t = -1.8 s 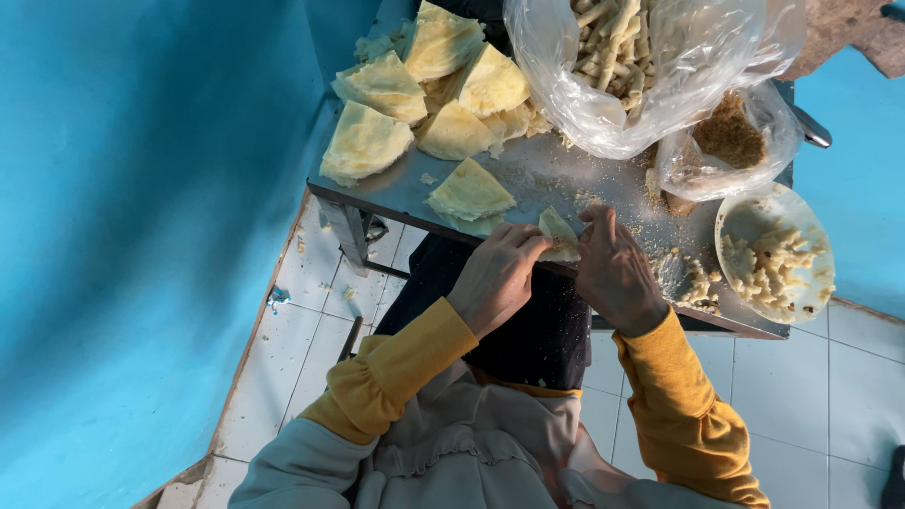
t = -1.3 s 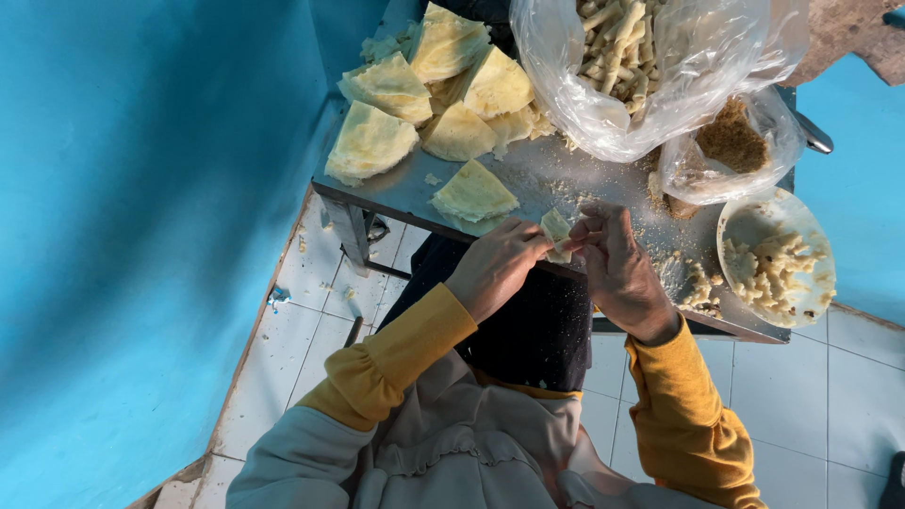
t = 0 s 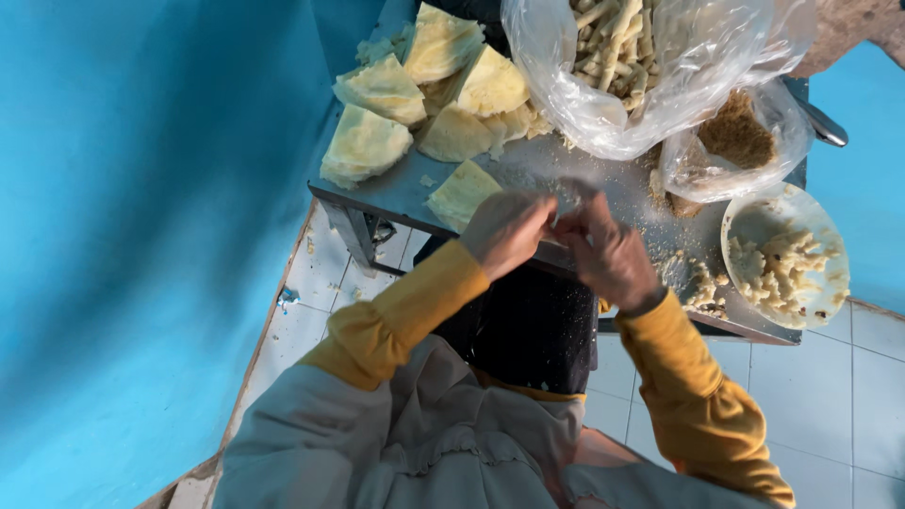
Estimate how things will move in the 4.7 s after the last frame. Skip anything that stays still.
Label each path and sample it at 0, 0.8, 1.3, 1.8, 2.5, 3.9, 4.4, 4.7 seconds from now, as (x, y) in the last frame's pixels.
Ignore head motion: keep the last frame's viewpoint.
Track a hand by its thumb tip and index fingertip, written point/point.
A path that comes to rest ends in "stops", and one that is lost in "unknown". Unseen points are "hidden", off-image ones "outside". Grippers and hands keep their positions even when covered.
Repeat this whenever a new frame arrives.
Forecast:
thin triangular pastry wrapper: hidden hidden hidden (470, 185) (513, 183) (542, 228) (530, 230) (530, 232)
left hand: (540, 226)/(547, 212) (537, 247)/(540, 229) (535, 248)/(524, 220) (457, 217)/(462, 206) (464, 227)/(464, 194) (519, 256)/(518, 244) (508, 252)/(507, 238) (507, 253)/(509, 239)
right hand: (568, 231)/(569, 184) (565, 234)/(569, 196) (569, 257)/(562, 201) (653, 122)/(702, 87) (547, 175)/(558, 133) (659, 270)/(621, 252) (535, 252)/(520, 197) (552, 236)/(534, 196)

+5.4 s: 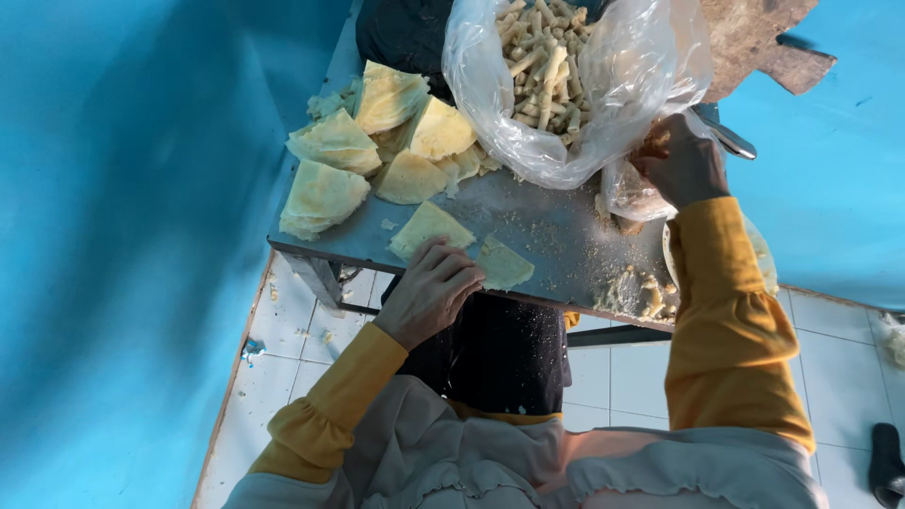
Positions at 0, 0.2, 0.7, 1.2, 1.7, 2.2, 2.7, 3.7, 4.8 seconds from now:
left hand: (477, 288)/(479, 277) (479, 287)/(480, 277) (480, 287)/(478, 280) (475, 286)/(479, 278) (486, 296)/(491, 274) (486, 271)/(491, 260) (481, 266)/(487, 257) (481, 290)/(480, 262) (417, 275)/(426, 249)
right hand: (634, 155)/(654, 124) (625, 143)/(658, 108) (562, 258)/(557, 202) (533, 267)/(540, 248) (531, 269)/(527, 233) (508, 264)/(498, 219) (514, 259)/(508, 216) (518, 272)/(511, 249) (437, 238)/(430, 191)

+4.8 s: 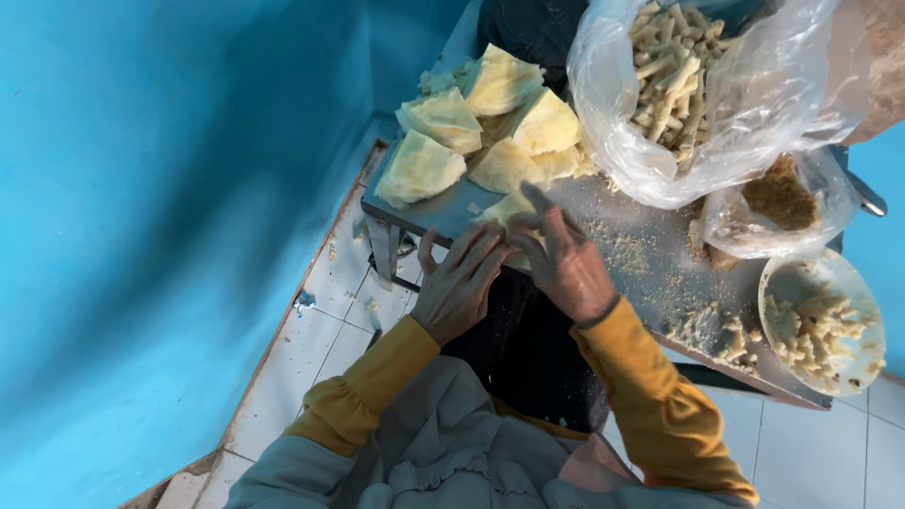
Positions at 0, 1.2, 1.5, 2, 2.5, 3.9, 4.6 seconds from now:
thin triangular pastry wrapper: (509, 215) (585, 274) (590, 276) (589, 272) (595, 272) (594, 278) (594, 261)
left hand: (493, 266)/(508, 243) (557, 300)/(569, 279) (564, 303)/(573, 287) (577, 304)/(582, 291) (583, 294)/(587, 278) (561, 289)/(579, 272) (574, 282)/(585, 267)
right hand: (525, 234)/(530, 186) (629, 278)/(614, 250) (584, 309)/(589, 248) (675, 266)/(644, 253) (726, 178)/(767, 149) (621, 291)/(637, 266) (595, 281)/(611, 243)

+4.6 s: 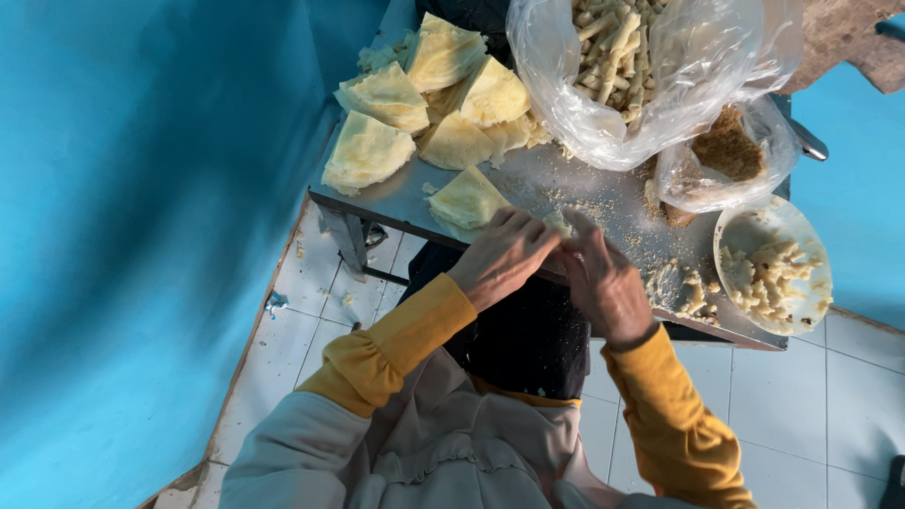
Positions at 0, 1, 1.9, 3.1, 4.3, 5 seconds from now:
thin triangular pastry wrapper: hidden hidden hidden (481, 197) (481, 190) (546, 236)
left hand: (541, 251)/(549, 235) (539, 247)/(542, 233) (539, 222)/(546, 220) (455, 211)/(469, 177) (475, 237)/(481, 205) (519, 269)/(526, 250)
right hand: (559, 247)/(571, 207) (562, 244)/(577, 204) (570, 225)/(583, 176) (572, 195)/(581, 173) (505, 187)/(515, 161) (591, 251)/(576, 222)

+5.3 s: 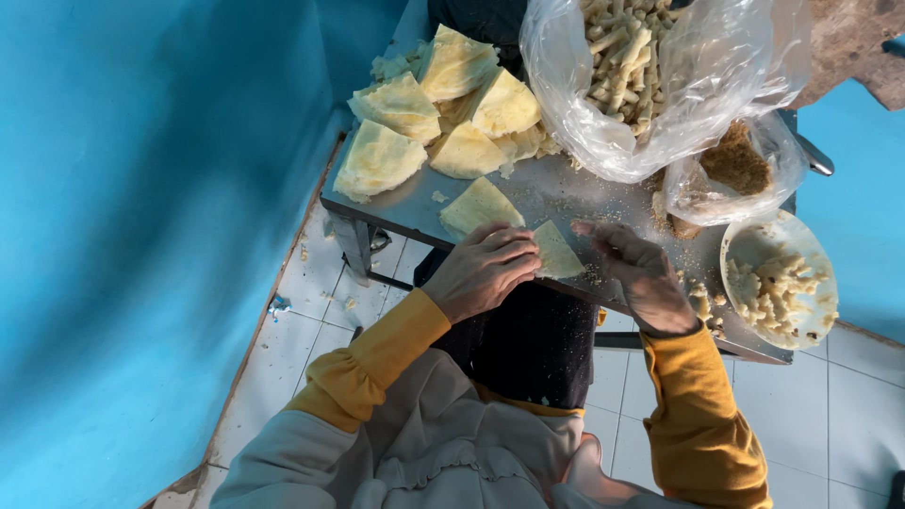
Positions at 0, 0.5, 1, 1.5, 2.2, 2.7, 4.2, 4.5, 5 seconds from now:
left hand: (531, 278)/(537, 264) (528, 279)/(535, 262) (526, 276)/(532, 264) (525, 274)/(533, 265) (526, 277)/(531, 266) (526, 278)/(531, 264) (519, 261)/(509, 246) (516, 258)/(508, 243) (533, 256)/(524, 252)
right hand: (596, 263)/(580, 232) (555, 280)/(544, 218) (647, 271)/(619, 240) (720, 342)/(701, 297) (632, 268)/(585, 242) (586, 241)/(564, 204) (609, 230)/(617, 195) (572, 263)/(552, 246) (586, 261)/(592, 236)

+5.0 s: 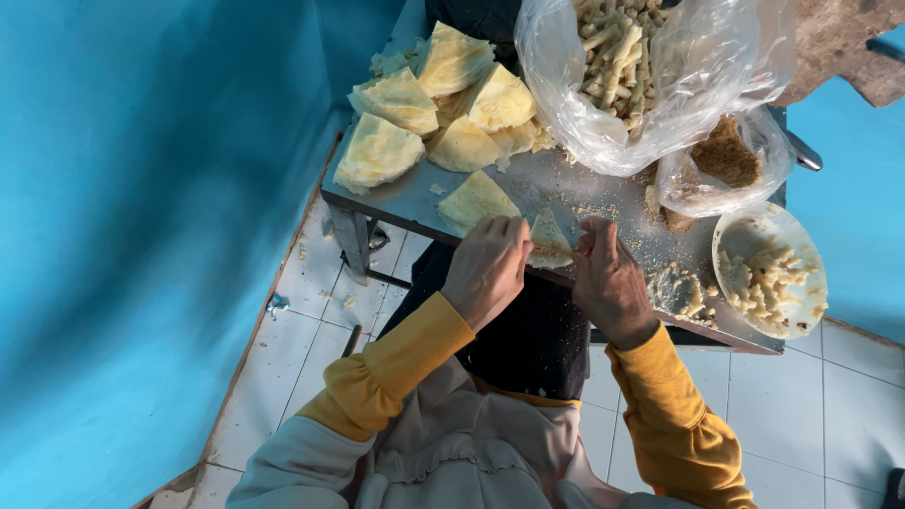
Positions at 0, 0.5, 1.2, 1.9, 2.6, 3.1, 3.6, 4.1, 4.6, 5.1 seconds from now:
thin triangular pastry wrapper: (549, 240) (546, 235) (547, 224) (550, 222) (547, 224) (541, 205) hidden hidden hidden hidden
thin triangular pastry wrapper: hidden hidden hidden hidden hidden hidden (475, 197) (490, 191) (541, 233) (551, 238)
left hand: (529, 245)/(520, 242) (520, 269)/(533, 254) (532, 257)/(536, 243) (528, 242)/(530, 230) (529, 248)/(527, 224) (492, 215)/(498, 187) (461, 246)/(468, 223) (471, 243)/(479, 210) (505, 262)/(513, 232) (507, 270)/(528, 252)
right hand: (582, 251)/(587, 226) (573, 256)/(572, 218) (556, 249)/(583, 221) (559, 241)/(566, 208) (567, 236)/(567, 203) (554, 209)/(568, 162) (522, 177)/(523, 132) (523, 192)/(523, 156) (573, 243)/(562, 226) (555, 261)/(541, 206)

